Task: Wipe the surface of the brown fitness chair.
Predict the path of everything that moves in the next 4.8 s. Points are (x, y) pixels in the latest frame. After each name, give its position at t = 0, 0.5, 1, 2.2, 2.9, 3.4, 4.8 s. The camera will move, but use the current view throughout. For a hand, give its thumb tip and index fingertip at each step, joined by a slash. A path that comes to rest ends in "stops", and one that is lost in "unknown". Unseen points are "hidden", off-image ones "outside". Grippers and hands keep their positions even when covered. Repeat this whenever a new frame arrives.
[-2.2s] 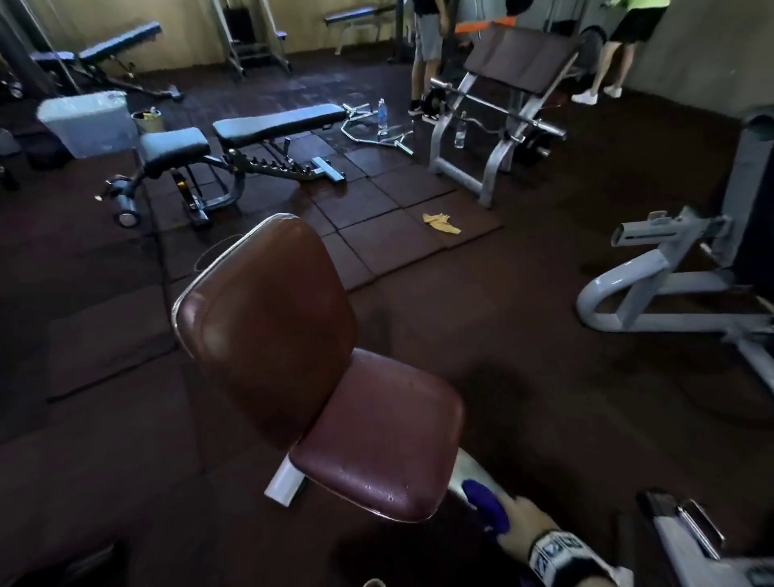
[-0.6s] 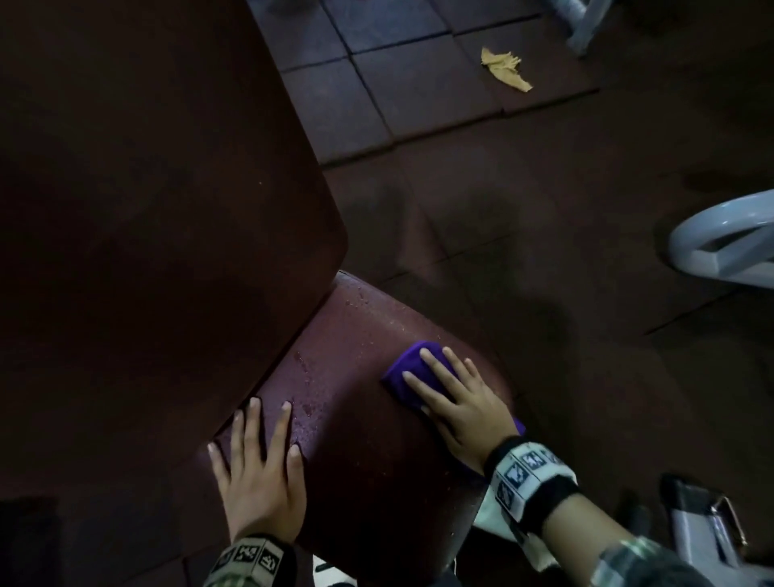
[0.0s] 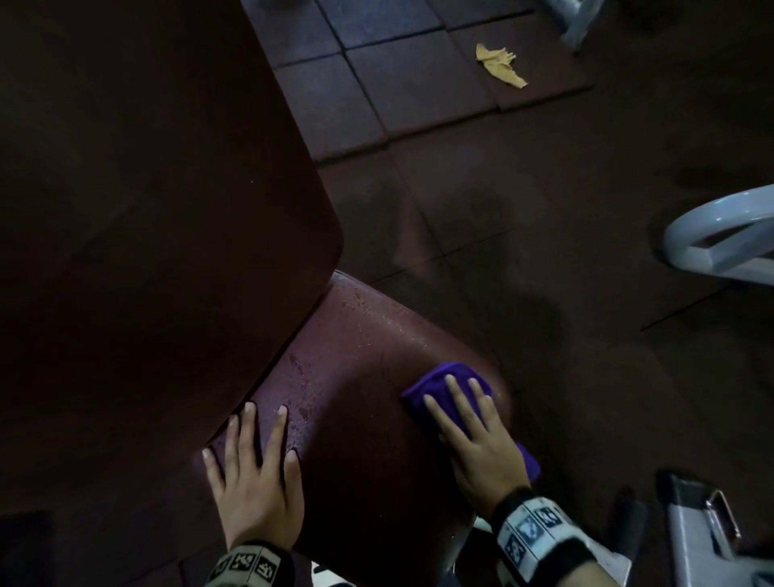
purple cloth: (457, 403) (486, 382) (439, 337) (411, 357) (419, 349) (383, 374) (338, 315)
left hand: (291, 448)/(282, 409) (292, 450)/(283, 411) (292, 452)/(282, 411) (272, 441)/(247, 407) stops
right hand: (442, 431)/(430, 393) (484, 418)/(479, 375) (444, 360)/(434, 325) (434, 387)/(391, 357) (452, 385)/(402, 350) (413, 405)/(362, 386) (342, 355)/(299, 332)

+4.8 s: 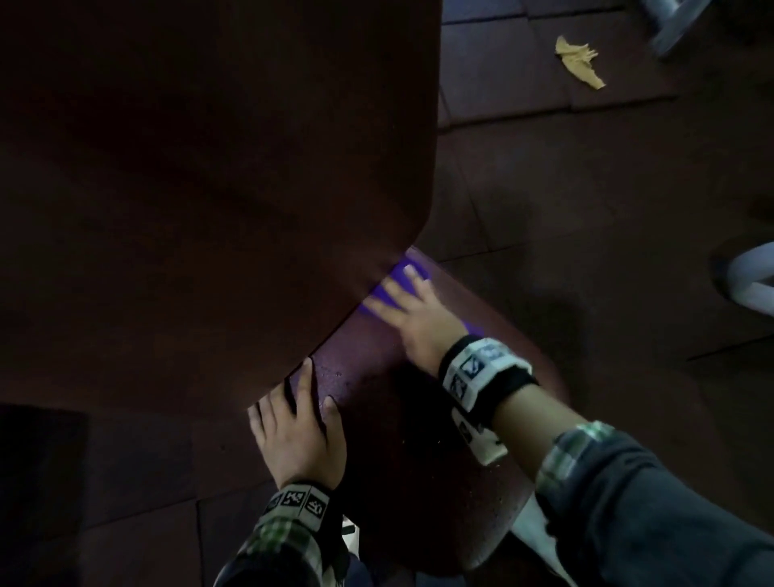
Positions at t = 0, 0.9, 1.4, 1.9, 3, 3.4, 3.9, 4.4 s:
purple cloth: (405, 288) (443, 351) (409, 404) (425, 352) (510, 405) (459, 467) (487, 401) (504, 419)
right hand: (404, 328)/(364, 299) (478, 396)/(421, 366) (426, 455)/(378, 429) (442, 396)/(394, 362) (553, 467)/(487, 410) (480, 510)/(429, 494) (517, 448)/(456, 417) (560, 469)/(485, 436)

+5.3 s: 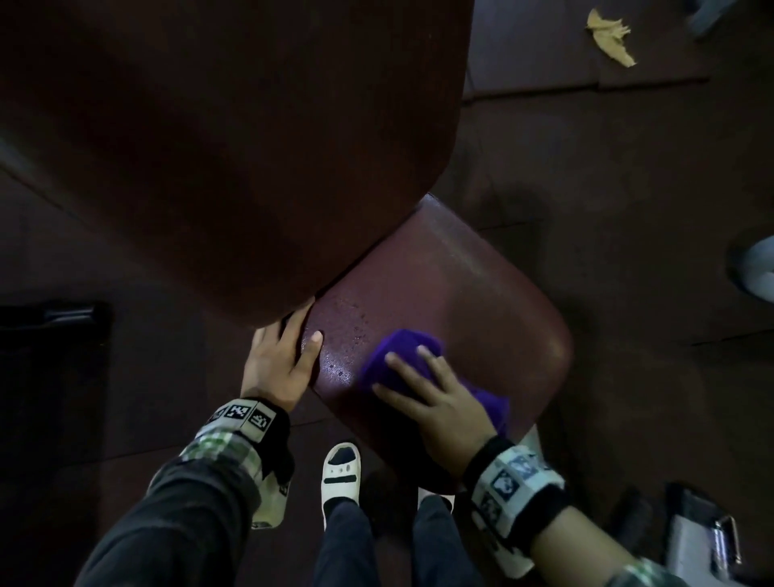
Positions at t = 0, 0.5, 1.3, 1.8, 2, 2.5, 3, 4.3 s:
purple cloth: (414, 372) (435, 358) (386, 347) (397, 372) (401, 352) (312, 359) (345, 310) (373, 305)
left hand: (316, 335)/(307, 298) (317, 336)/(309, 299) (355, 376)/(334, 341) (434, 438)/(417, 368) (443, 385)/(426, 335) (353, 376)/(320, 343) (354, 319)/(332, 287) (406, 345)/(392, 311)
right hand: (415, 416)/(378, 391) (455, 402)/(407, 369) (398, 388)/(375, 341) (489, 349)/(479, 315) stops

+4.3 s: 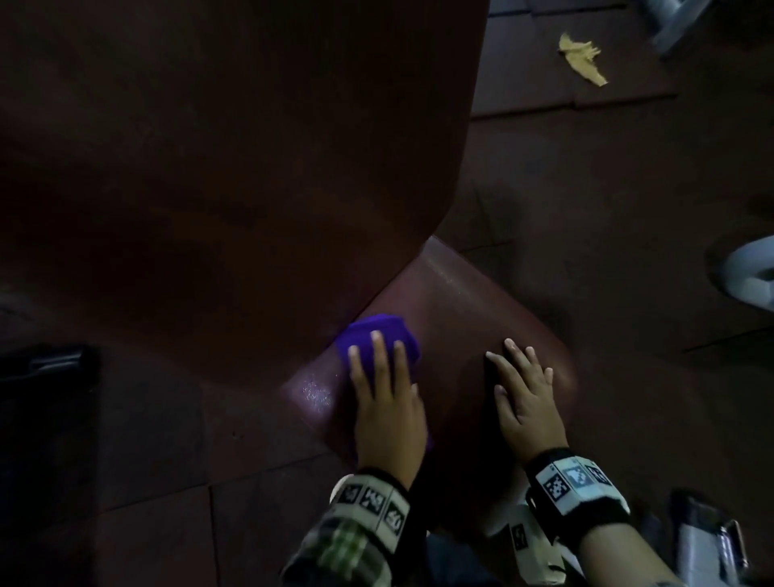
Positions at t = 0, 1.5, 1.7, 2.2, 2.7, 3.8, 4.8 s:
purple cloth: (381, 351) (548, 342) (490, 302) (575, 382) (551, 368) (526, 473) (494, 445)
left hand: (418, 391)/(400, 355) (398, 346)/(360, 319) (398, 344)/(360, 317) (403, 346)/(360, 316) (417, 380)/(379, 314) (412, 381)/(380, 314) (442, 491)/(425, 439)
right hand: (499, 386)/(487, 353) (523, 317)/(507, 288) (473, 273)/(462, 248) (559, 352)/(550, 323) (545, 341)/(544, 314) (557, 435)/(574, 419) (477, 480)/(474, 429)

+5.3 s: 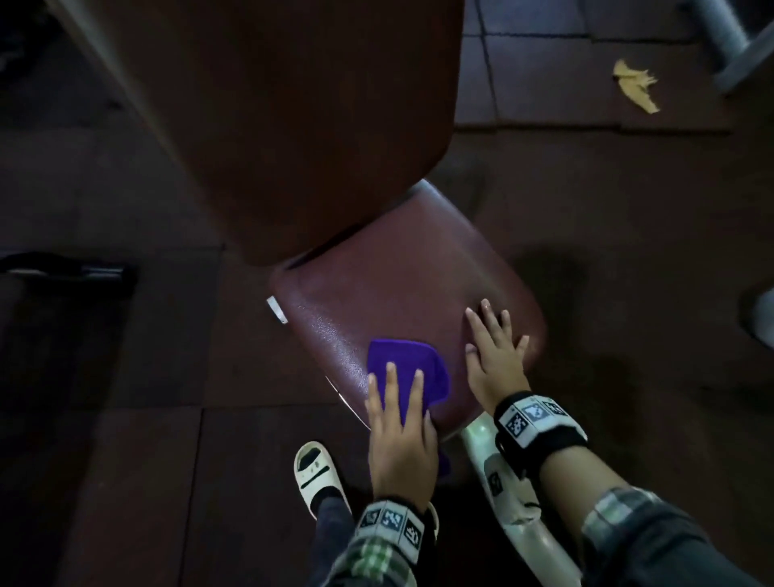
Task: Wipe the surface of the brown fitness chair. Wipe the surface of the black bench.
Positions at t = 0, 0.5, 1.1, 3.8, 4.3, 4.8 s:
purple cloth: (408, 379) (364, 398) (338, 373) hidden hidden outside
left hand: (427, 412)/(418, 372) (359, 396)/(318, 390) (342, 368)/(297, 351) unknown
right hand: (471, 344)/(469, 307) (454, 351)/(466, 308) (452, 350)/(466, 309) unknown

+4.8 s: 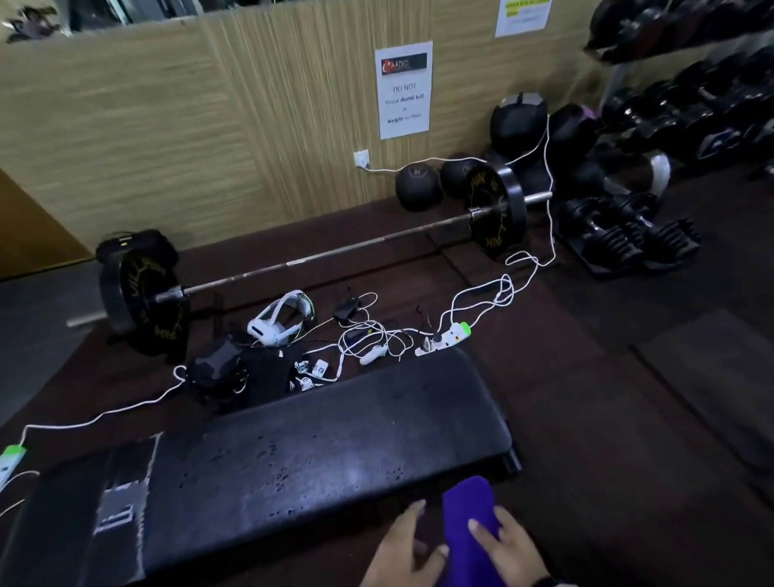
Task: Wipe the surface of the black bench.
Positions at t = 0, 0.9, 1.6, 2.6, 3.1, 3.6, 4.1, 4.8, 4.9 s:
purple cloth: (469, 533) (465, 436) (491, 425) (456, 425) (485, 443) (473, 380) (480, 391) (467, 381) (453, 383)
left hand: (452, 561)/(429, 493) (341, 469)/(338, 449) stops
right hand: (461, 528)/(475, 518) (460, 439)/(456, 419) (485, 421)/(483, 403) (447, 427)/(443, 409) (477, 438)/(484, 425) (465, 371)/(469, 355) (473, 391)/(463, 370) (459, 377)/(448, 358) (448, 382)/(435, 365)

